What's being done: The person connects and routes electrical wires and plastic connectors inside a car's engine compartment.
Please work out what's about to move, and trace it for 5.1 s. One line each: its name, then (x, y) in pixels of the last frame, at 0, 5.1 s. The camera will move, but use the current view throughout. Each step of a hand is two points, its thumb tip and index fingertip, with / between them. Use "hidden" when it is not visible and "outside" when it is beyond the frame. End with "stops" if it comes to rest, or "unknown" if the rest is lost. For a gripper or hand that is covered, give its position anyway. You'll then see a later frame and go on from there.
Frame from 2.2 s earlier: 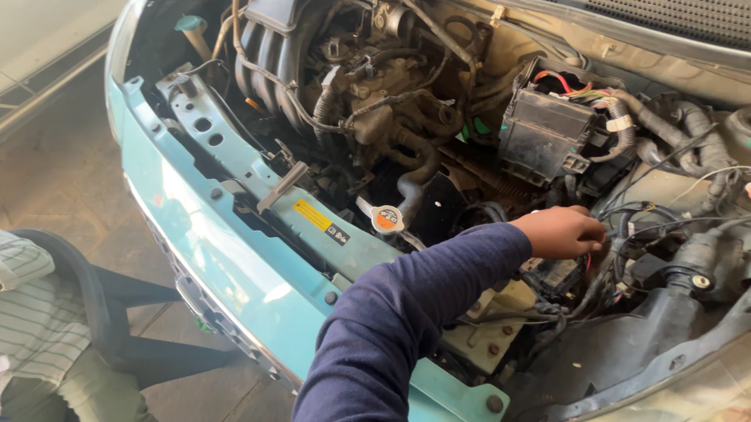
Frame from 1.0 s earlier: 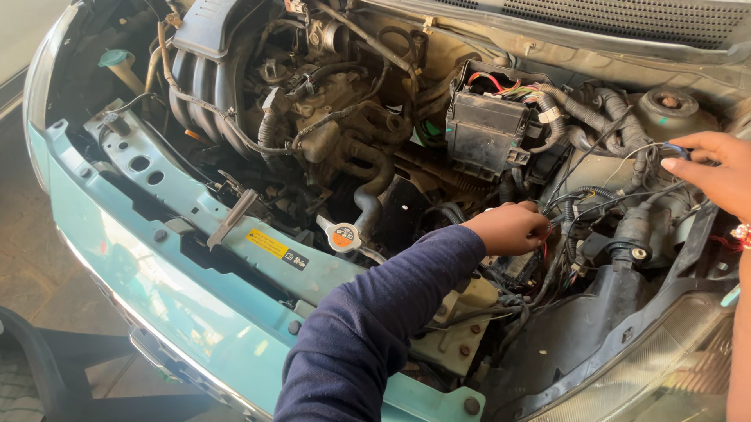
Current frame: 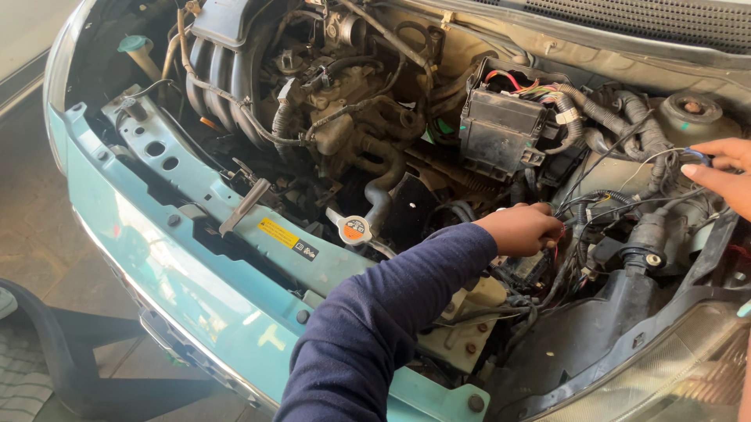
left hand: (553, 249)/(560, 239) (577, 297)/(589, 279)
right hand: (688, 171)/(694, 152) (705, 250)/(711, 238)

